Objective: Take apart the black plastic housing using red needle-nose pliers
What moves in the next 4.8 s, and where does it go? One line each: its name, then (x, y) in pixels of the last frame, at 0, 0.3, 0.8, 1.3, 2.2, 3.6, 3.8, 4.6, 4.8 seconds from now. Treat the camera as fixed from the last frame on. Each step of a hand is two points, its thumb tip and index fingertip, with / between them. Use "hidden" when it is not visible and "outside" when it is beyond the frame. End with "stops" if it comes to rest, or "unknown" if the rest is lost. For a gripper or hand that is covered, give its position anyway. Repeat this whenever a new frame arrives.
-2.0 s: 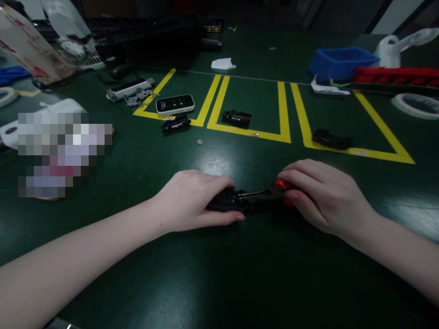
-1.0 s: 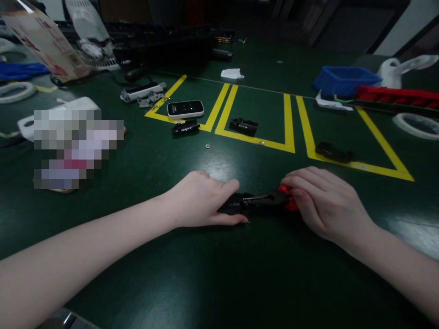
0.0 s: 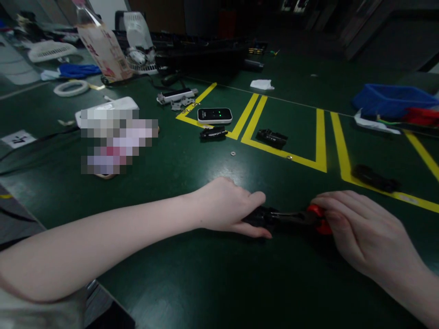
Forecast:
left hand: (269, 239)/(248, 207) (269, 239)/(249, 206) (269, 238)/(249, 207) (268, 239)/(248, 207) (268, 238)/(245, 210) (267, 237)/(244, 209) (265, 237)/(243, 210) (262, 236)/(244, 209) (259, 236)/(244, 210)
right hand: (323, 210)/(309, 206) (322, 213)/(309, 208) (322, 210)/(310, 209) (319, 211)/(307, 210) (332, 210)/(316, 208) (324, 215)/(311, 210) stops

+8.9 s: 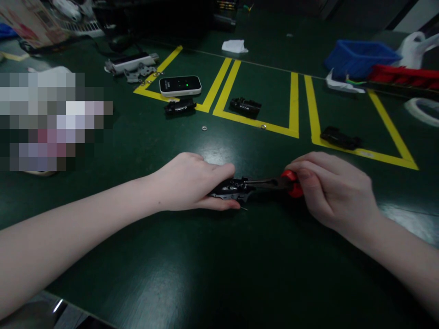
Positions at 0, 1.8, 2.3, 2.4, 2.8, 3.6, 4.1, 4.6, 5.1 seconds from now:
black plastic housing: (229, 190) (228, 173) (223, 169) (221, 169) (219, 166) (222, 160) (222, 160) (219, 164) (219, 166)
red needle-nose pliers: (290, 184) (304, 170) (298, 168) (296, 169) (299, 180) (291, 196) (274, 177) (277, 171) (274, 174)
left hand: (235, 205)/(222, 182) (230, 185)/(225, 168) (219, 176)/(233, 156) (217, 174)/(235, 155) (215, 158)/(240, 144) (263, 213)/(275, 191) (241, 179)/(253, 165) (204, 173)/(238, 141) (223, 192)/(235, 138)
right hand: (298, 172)/(287, 177) (291, 177)/(295, 159) (288, 173)/(293, 156) (288, 175)/(293, 156) (283, 184)/(299, 167) (291, 198)/(294, 179) (276, 198)/(282, 147) (285, 194)/(295, 148) (283, 192)/(293, 153)

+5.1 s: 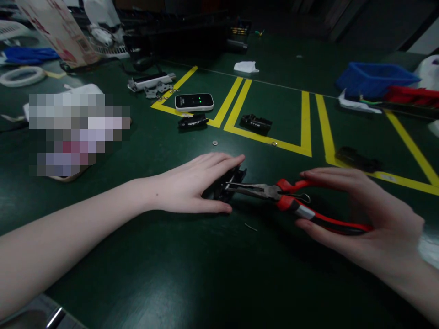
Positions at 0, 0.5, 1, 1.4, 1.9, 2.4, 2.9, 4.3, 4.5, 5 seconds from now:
red needle-nose pliers: (285, 195) (280, 197) (282, 194) (285, 194) (287, 193) (288, 193) (293, 193) (294, 195) stops
left hand: (230, 210)/(244, 156) (232, 217)/(244, 170) (235, 212)/(241, 169) (239, 212)/(237, 173) (238, 210)/(236, 175) (237, 208)/(238, 163) (242, 213)/(237, 168) (243, 218)/(240, 171) stops
right hand: (294, 216)/(305, 176) (294, 218)/(299, 174) (292, 214)/(298, 178) (293, 215)/(299, 175) (296, 212)/(303, 176) (299, 212)/(304, 174) (304, 211)/(306, 175) (305, 218)/(306, 175) (306, 217)/(306, 176) (302, 218)/(304, 177)

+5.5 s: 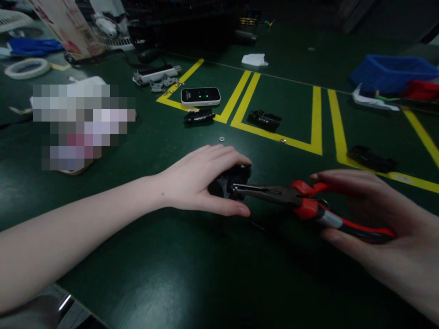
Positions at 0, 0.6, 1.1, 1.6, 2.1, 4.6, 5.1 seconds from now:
black plastic housing: (230, 182) (228, 180) (225, 187) (224, 186) (224, 185) (217, 179) (217, 179)
red needle-nose pliers: (305, 200) (312, 183) (307, 193) (313, 192) (318, 191) hidden hidden
left hand: (253, 217)/(250, 167) (244, 207)/(243, 163) (248, 209)/(259, 170) (250, 190)/(251, 180) (226, 189)/(247, 170) (240, 192)/(237, 187) (241, 177)/(252, 181)
right hand: (313, 220)/(322, 174) (322, 208)/(367, 156) (315, 215)/(351, 169) unknown

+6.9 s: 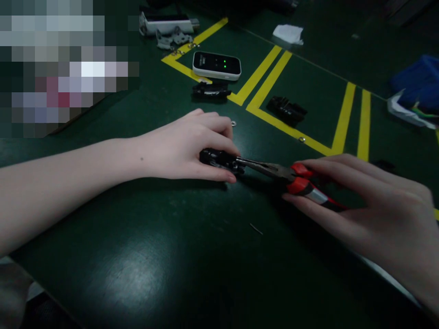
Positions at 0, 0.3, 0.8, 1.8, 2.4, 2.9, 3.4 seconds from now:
black plastic housing: (222, 162) (222, 161) (224, 165) (241, 166) (244, 175) (236, 165) (244, 176)
red needle-nose pliers: (300, 179) (296, 178) (291, 183) (377, 162) (324, 182) (307, 157) (289, 159)
left hand: (235, 178)/(239, 162) (235, 177)/(239, 161) (228, 181)/(238, 159) (245, 183)/(253, 157) (252, 190)/(249, 169) (245, 180)/(243, 164) (249, 196)/(251, 178)
right hand: (291, 197)/(296, 170) (289, 195)/(293, 168) (285, 199)/(290, 171) (347, 171)/(366, 148) (315, 168)/(306, 160) (278, 152)/(280, 137) (269, 157)/(278, 152)

